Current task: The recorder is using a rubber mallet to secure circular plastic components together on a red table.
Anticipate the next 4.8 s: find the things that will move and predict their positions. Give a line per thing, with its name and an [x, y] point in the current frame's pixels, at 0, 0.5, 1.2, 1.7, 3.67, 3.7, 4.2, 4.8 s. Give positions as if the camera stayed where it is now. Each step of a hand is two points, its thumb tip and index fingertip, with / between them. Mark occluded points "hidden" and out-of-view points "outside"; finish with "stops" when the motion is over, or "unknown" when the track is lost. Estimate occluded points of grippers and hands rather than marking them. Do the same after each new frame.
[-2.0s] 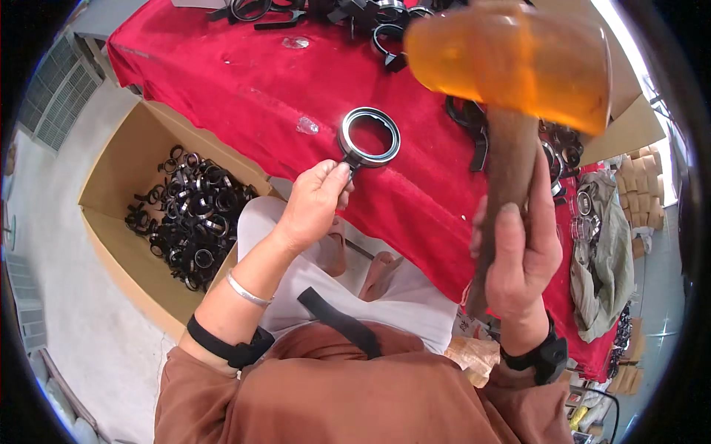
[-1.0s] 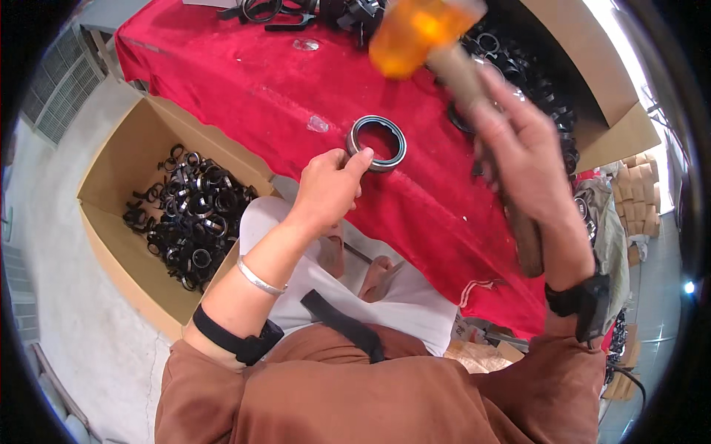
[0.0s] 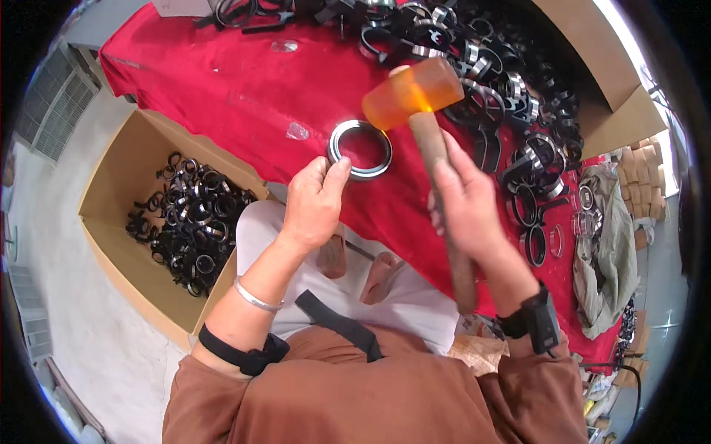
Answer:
amber rubber mallet with wooden handle: [423, 122] [433, 139] [421, 204] [464, 220] [496, 125] [469, 125] [392, 104] [414, 44]
black handled ring with silver rim: [360, 150] [357, 148] [351, 144] [209, 176] hidden hidden hidden hidden
black handled ring with silver rim: [378, 43] [378, 43] [378, 43] [378, 43] [352, 135] stops
left hand: [341, 161]/[328, 189] [339, 158]/[329, 184] [336, 158]/[328, 185] [193, 184]/[194, 186] [330, 165]/[339, 187] [333, 165]/[341, 187] [333, 165]/[339, 187] [336, 142]/[335, 176]
right hand: [444, 156]/[438, 131] [455, 187]/[453, 154] [435, 249]/[451, 203] [462, 262]/[471, 225] [450, 220]/[468, 156] [431, 213]/[447, 150] [434, 137]/[442, 94] [446, 91]/[440, 45]

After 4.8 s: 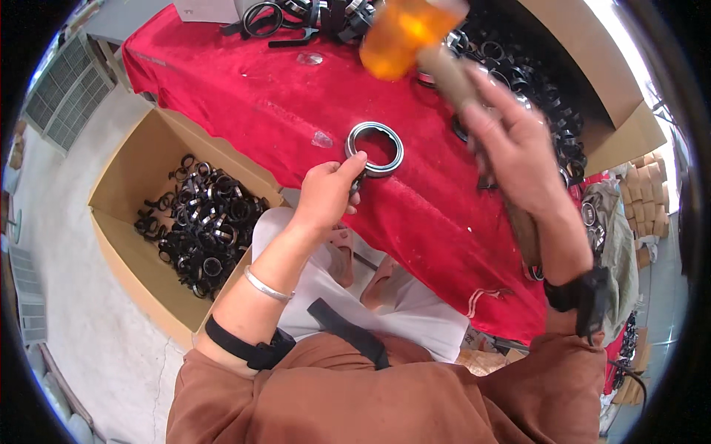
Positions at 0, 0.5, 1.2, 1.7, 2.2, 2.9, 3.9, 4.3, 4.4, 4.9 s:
amber rubber mallet with wooden handle: [440, 67] [475, 62] [497, 141] [443, 194] [494, 238] [522, 250] [500, 123] [490, 70] [509, 71] [434, 125]
black handled ring with silver rim: [474, 121] [474, 121] [474, 121] [474, 121] [474, 121] [438, 132] [380, 153] [371, 155] [379, 156] [381, 157]
left hand: [361, 153]/[358, 185] [355, 157]/[343, 191] [351, 156]/[339, 183] [352, 159]/[347, 179] [205, 187]/[198, 183] [420, 160]/[411, 169] [356, 176]/[359, 198] [349, 178]/[352, 201] [352, 178]/[355, 201] [362, 158]/[356, 186]
right hand: [466, 110]/[462, 68] [469, 140]/[465, 97] [491, 212]/[502, 170] [442, 252]/[459, 209] [488, 280]/[500, 245] [511, 288]/[522, 260] [469, 220]/[491, 160] [486, 143]/[496, 79] [479, 159]/[491, 104] [458, 167]/[456, 127]

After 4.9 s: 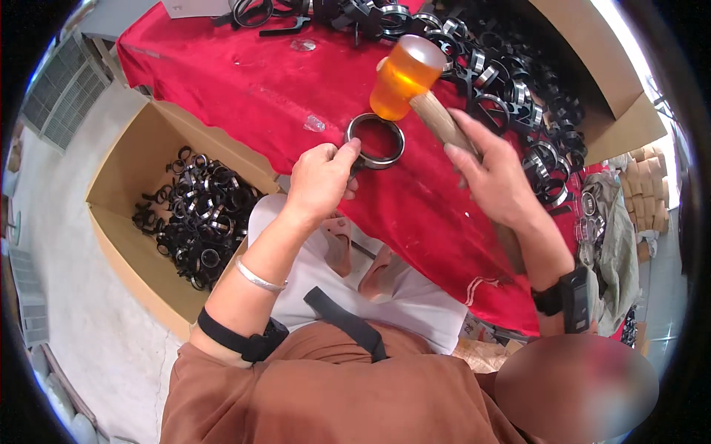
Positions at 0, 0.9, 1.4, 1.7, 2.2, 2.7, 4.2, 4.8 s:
amber rubber mallet with wooden handle: [428, 108] [438, 115] [422, 115] [434, 125] [449, 154] [447, 184] [527, 192] [546, 200]
black handled ring with silver rim: [374, 141] [375, 148] [374, 150] [374, 152] [377, 149] [372, 149] [226, 161] hidden
left hand: [355, 142]/[350, 171] [349, 145]/[344, 177] [345, 148]/[347, 170] [341, 148]/[342, 177] [343, 143]/[348, 166] [342, 150]/[346, 171] [221, 188]/[201, 177] [472, 157]/[464, 147]
right hand: [453, 149]/[451, 109] [462, 160]/[463, 122] [446, 153]/[445, 112] [445, 170]/[465, 115] [457, 201]/[469, 163] [456, 237]/[469, 197] [512, 231]/[514, 202] [534, 232]/[526, 215]

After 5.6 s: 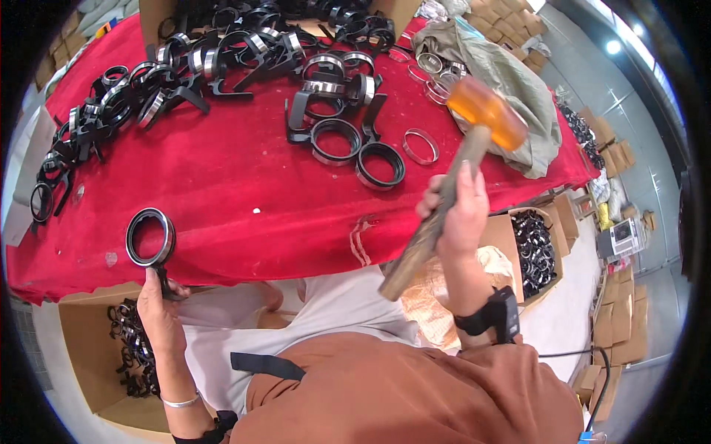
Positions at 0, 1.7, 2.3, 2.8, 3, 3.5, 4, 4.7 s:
amber rubber mallet with wooden handle: [475, 142] [438, 147] [230, 183] [190, 181] [123, 169] [130, 196] [149, 171] [196, 171]
black handled ring with silver rim: [150, 239] [171, 235] [138, 227] [138, 230] [138, 231] [141, 236] [146, 235] [146, 232]
left hand: [144, 269]/[169, 283] [167, 274]/[186, 284] [149, 256]/[168, 267] [156, 255]/[174, 268] [155, 255]/[176, 268] [143, 239]/[169, 257] [136, 244]/[162, 258] [136, 235]/[168, 246]
right hand: [467, 168]/[453, 173] [447, 163]/[433, 180] [281, 237]/[260, 181] [241, 226]/[211, 170] [179, 219]/[142, 176] [157, 220]/[151, 185] [179, 195]/[170, 158] [219, 190]/[220, 159]

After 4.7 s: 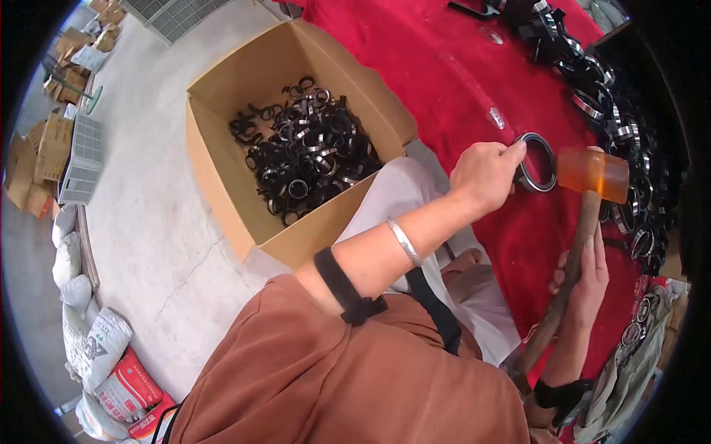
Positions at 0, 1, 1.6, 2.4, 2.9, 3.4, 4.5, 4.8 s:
amber rubber mallet with wooden handle: [590, 202] [556, 238] [551, 148] [622, 264] [639, 297] [577, 202] [557, 142] [611, 149]
black handled ring with silver rim: [535, 162] [523, 152] [523, 153] [359, 86] hidden hidden hidden hidden
black handled ring with silver rim: [598, 192] [598, 192] [598, 192] [598, 192] [596, 184] [522, 135] [528, 165] [529, 161]
left hand: [517, 143]/[508, 176] [508, 146]/[495, 172] [504, 163]/[494, 180] [335, 105]/[331, 114] [602, 238]/[620, 226] [481, 164]/[489, 178] [515, 172]/[505, 194] [506, 173]/[497, 194]
right hand: [594, 240]/[597, 217] [542, 282]/[569, 248] [556, 197]/[572, 158] [603, 303]/[624, 271] [617, 330]/[633, 305] [564, 248]/[583, 219] [565, 188]/[581, 147] [595, 202]/[615, 162]

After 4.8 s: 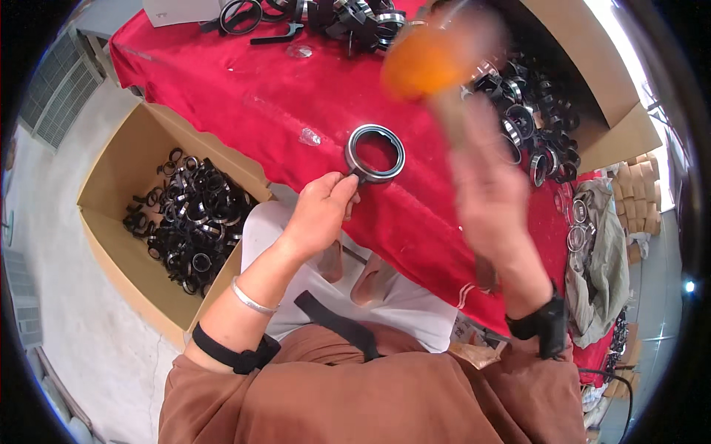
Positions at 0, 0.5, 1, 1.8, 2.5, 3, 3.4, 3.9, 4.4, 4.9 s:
amber rubber mallet with wooden handle: [449, 102] [466, 73] [444, 46] [484, 132] [425, 219] [422, 212] [489, 207] [491, 201] [479, 193] [411, 221]
black handled ring with silver rim: [375, 153] [368, 156] [367, 159] [370, 158] [373, 152] [370, 146] [211, 174] hidden hidden hidden
black handled ring with silver rim: [240, 17] [240, 17] [240, 17] [240, 17] [240, 17] [240, 17] [240, 17] [220, 29] [341, 120] [358, 134]
left hand: [350, 179]/[352, 201] [351, 163]/[352, 189] [347, 162]/[354, 183] [346, 156]/[346, 179] [352, 154]/[358, 171] [346, 154]/[355, 173] [186, 176]/[184, 181] [184, 57]/[194, 48] [304, 153]/[315, 178] [329, 168]/[338, 189]
right hand: [451, 163]/[460, 112] [478, 125]/[478, 85] [450, 122]/[448, 81] [493, 188]/[496, 150] [431, 256]/[445, 213] [423, 260]/[435, 219] [484, 243]/[496, 212] [492, 235]/[496, 210] [478, 236]/[487, 205] [424, 250]/[438, 206]

